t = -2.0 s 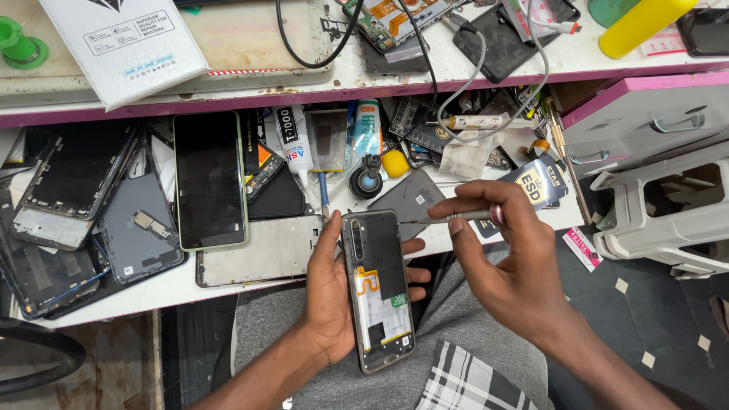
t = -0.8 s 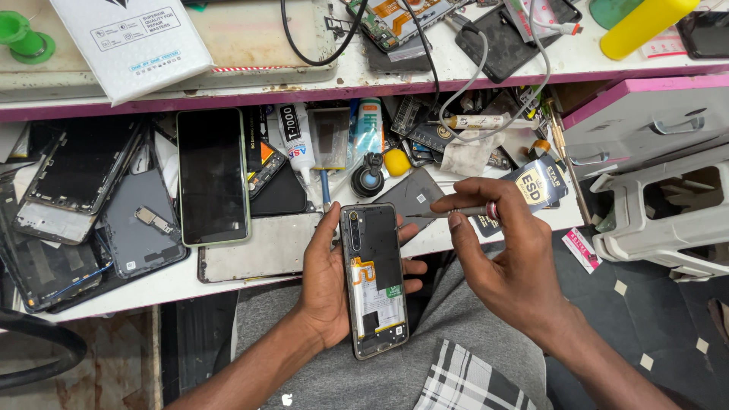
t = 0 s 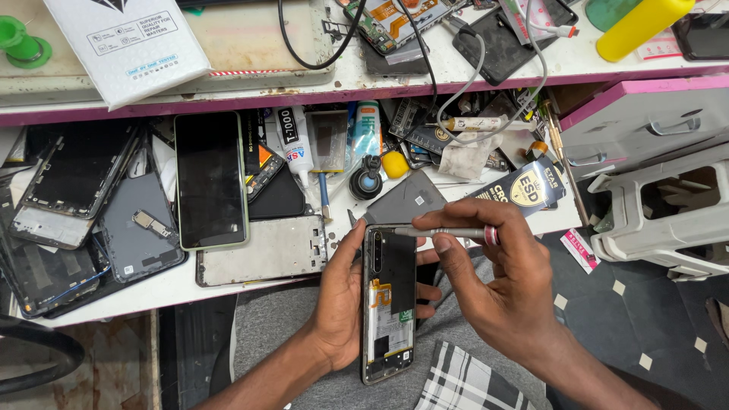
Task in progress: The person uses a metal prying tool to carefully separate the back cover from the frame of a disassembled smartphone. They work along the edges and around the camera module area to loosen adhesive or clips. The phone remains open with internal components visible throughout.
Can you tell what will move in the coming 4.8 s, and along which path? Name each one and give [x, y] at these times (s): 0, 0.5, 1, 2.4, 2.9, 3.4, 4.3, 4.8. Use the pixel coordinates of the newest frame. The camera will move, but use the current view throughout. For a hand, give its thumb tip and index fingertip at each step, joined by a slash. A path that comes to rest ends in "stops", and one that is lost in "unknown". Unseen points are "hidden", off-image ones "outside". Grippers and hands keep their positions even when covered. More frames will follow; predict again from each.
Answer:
smartphone with exposed battery and no back cover: [388, 303] [392, 311] [390, 313] [380, 289] [374, 278] [372, 278] [372, 272] [366, 247]
silver precision screwdriver with red cap: [447, 232] [454, 232] [452, 228] [473, 211] [449, 215] [454, 209] [522, 178] [455, 321]
left hand: [353, 223]/[423, 243] [360, 230]/[430, 246] [363, 235]/[431, 250] [329, 214]/[408, 228] [328, 206]/[403, 218] [326, 207]/[397, 212] [320, 195]/[405, 203] [285, 174]/[380, 170]
right hand: [440, 241]/[453, 209] [448, 228]/[465, 213] [435, 235]/[458, 207] [461, 208]/[476, 186] [440, 214]/[455, 190] [440, 208]/[453, 186] [505, 175]/[493, 170] [406, 293]/[396, 281]

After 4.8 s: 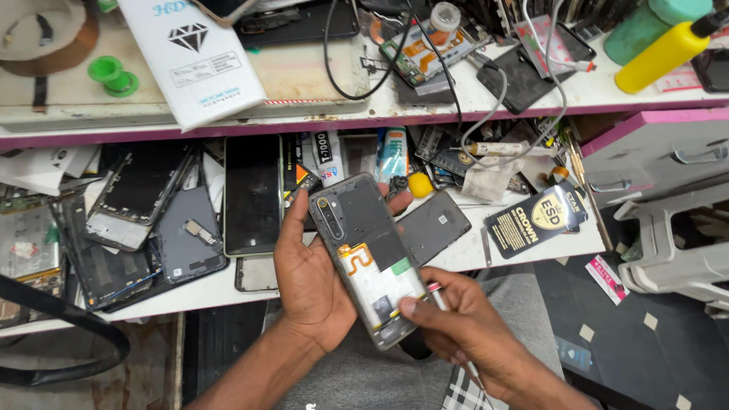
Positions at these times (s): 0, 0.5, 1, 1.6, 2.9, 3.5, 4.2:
smartphone with exposed battery and no back cover: [370, 261] [459, 281] [404, 363] [385, 332] [375, 320] stops
silver precision screwdriver with red cap: [456, 336] [456, 318] [456, 298] [537, 224] [462, 247] [447, 242] [457, 237]
left hand: [296, 192]/[384, 189] [325, 225]/[402, 266] [384, 272]/[450, 325] [342, 256]/[432, 279] [328, 238]/[411, 246] [330, 233]/[408, 245] [329, 232]/[408, 244]
right hand: [408, 307]/[399, 295] [524, 270]/[514, 261] [432, 339]/[444, 322] [533, 203]/[556, 185] [445, 251]/[481, 236] [440, 261]/[469, 238] [458, 254]/[465, 223]

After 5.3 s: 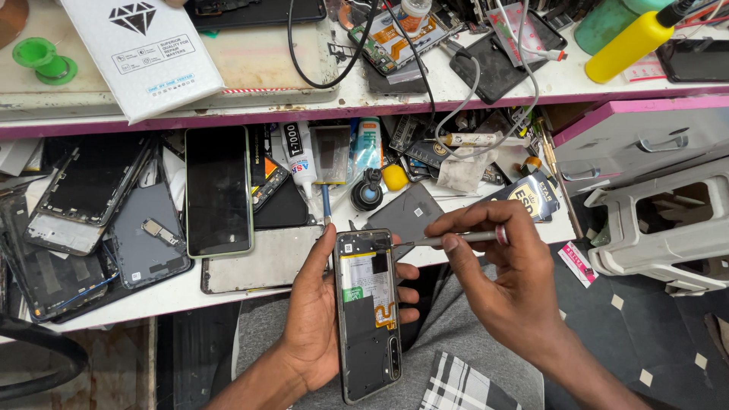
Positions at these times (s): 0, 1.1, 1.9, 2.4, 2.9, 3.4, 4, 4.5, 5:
smartphone with exposed battery and no back cover: [368, 314] [366, 299] [372, 303] stops
silver precision screwdriver with red cap: [456, 239] [435, 237] [450, 234] [458, 233] [454, 228] [450, 229] [453, 231] [459, 229] [445, 237]
left hand: [322, 229]/[401, 243] [330, 223]/[397, 237] [336, 225]/[408, 233] [342, 226]/[412, 235] [343, 226]/[413, 237] [342, 228]/[411, 238] [341, 228]/[410, 239] [337, 227]/[406, 239] [331, 225]/[405, 235]
right hand: [450, 241]/[464, 222] [432, 239]/[437, 222] [443, 233]/[456, 217] [443, 225]/[464, 218] [440, 225]/[461, 207] [455, 241]/[457, 203] [442, 240]/[457, 210] [449, 231]/[462, 208] [435, 238]/[446, 218]

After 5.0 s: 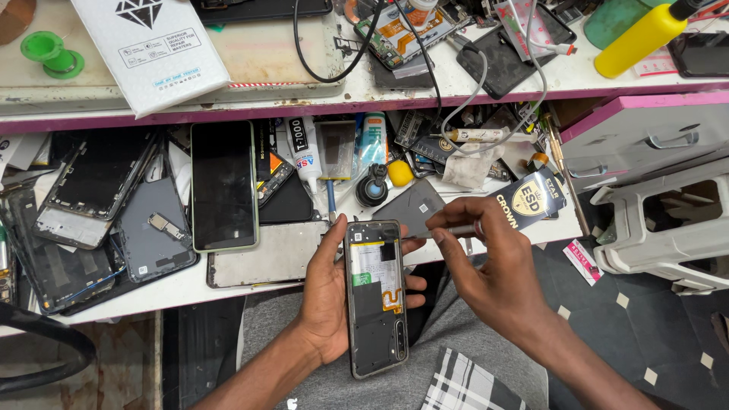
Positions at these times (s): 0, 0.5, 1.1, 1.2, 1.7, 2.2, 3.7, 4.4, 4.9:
smartphone with exposed battery and no back cover: [376, 298] [371, 292] [370, 290] [368, 289] [358, 286] [369, 296] [379, 308] stops
silver precision screwdriver with red cap: [449, 232] [458, 226] [469, 223] [469, 223] [491, 205] [477, 213] [462, 247] [441, 234] [449, 229]
left hand: [335, 219]/[409, 230] [333, 216]/[403, 227] [331, 213]/[400, 230] [327, 213]/[399, 231] [312, 205]/[393, 232] [328, 213]/[412, 232] [343, 223]/[415, 229] [347, 222]/[411, 233] [349, 224]/[415, 235]
right hand: [439, 234]/[450, 213] [447, 228]/[461, 208] [456, 222]/[470, 204] [457, 221]/[473, 202] [500, 188]/[506, 184] [492, 199]/[492, 190] [441, 239]/[465, 236] [439, 241]/[451, 240] [438, 233]/[465, 205]

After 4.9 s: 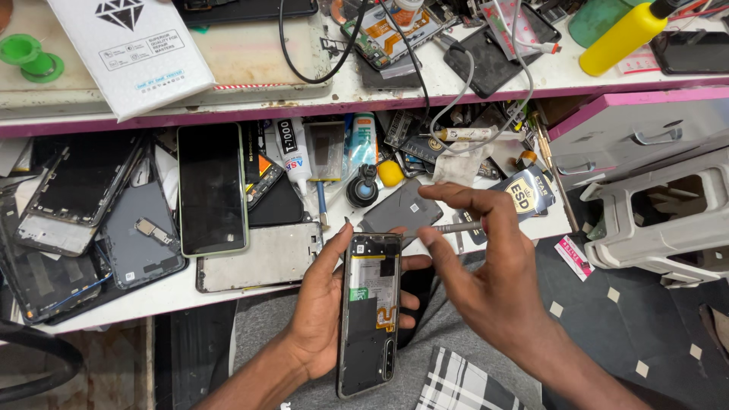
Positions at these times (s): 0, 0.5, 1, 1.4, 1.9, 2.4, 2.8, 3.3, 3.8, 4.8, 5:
smartphone with exposed battery and no back cover: [370, 313] [369, 312] [369, 314] [369, 314] [364, 306] [363, 299] [360, 295] [366, 303] [369, 305] stops
silver precision screwdriver with red cap: [440, 230] [437, 230] [437, 233] [440, 234] [456, 233] [435, 234] [439, 233] [434, 240] [437, 241] [438, 233] [426, 238]
left hand: [340, 227]/[407, 236] [339, 227]/[405, 235] [340, 227]/[405, 235] [338, 227]/[405, 235] [319, 222]/[396, 237] [321, 220]/[397, 231] [320, 219]/[392, 227] [329, 222]/[402, 232] [331, 224]/[404, 233] stops
right hand: [429, 234]/[455, 205] [445, 243]/[448, 205] [446, 244]/[448, 211] [428, 244]/[450, 219] [442, 235]/[463, 215] [418, 239]/[434, 220] [429, 234]/[447, 216] [423, 242]/[441, 224] [423, 242]/[442, 237] [429, 237]/[451, 226] [418, 263]/[440, 235]

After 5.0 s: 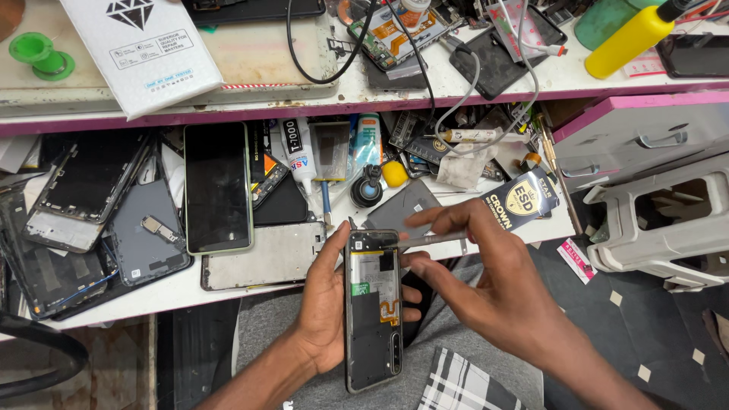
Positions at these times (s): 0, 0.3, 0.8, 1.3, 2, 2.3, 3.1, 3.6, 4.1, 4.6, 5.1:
smartphone with exposed battery and no back cover: [374, 310] [374, 309] [374, 310] [369, 305] [365, 297] [368, 298] [377, 309] [382, 311] stops
silver precision screwdriver with red cap: [431, 239] [432, 242] [435, 240] [451, 236] [437, 233] [448, 233] [440, 247] [444, 255] [430, 246] [429, 242] [432, 240]
left hand: [339, 225]/[409, 238] [339, 225]/[412, 237] [341, 225]/[412, 240] [324, 223]/[394, 233] [325, 221]/[396, 231] [329, 220]/[399, 230] [342, 229]/[414, 243] [345, 233]/[417, 264] [343, 234]/[417, 260] [343, 231]/[414, 253] [348, 232]/[422, 260]
right hand: [422, 263]/[444, 236] [431, 256]/[441, 230] [436, 258]/[444, 221] [445, 237]/[459, 216] [426, 236]/[437, 217] [437, 231]/[454, 214] [424, 245]/[444, 231] [418, 244]/[454, 249] [423, 250]/[444, 243] [416, 256]/[440, 228] [439, 258]/[434, 208]

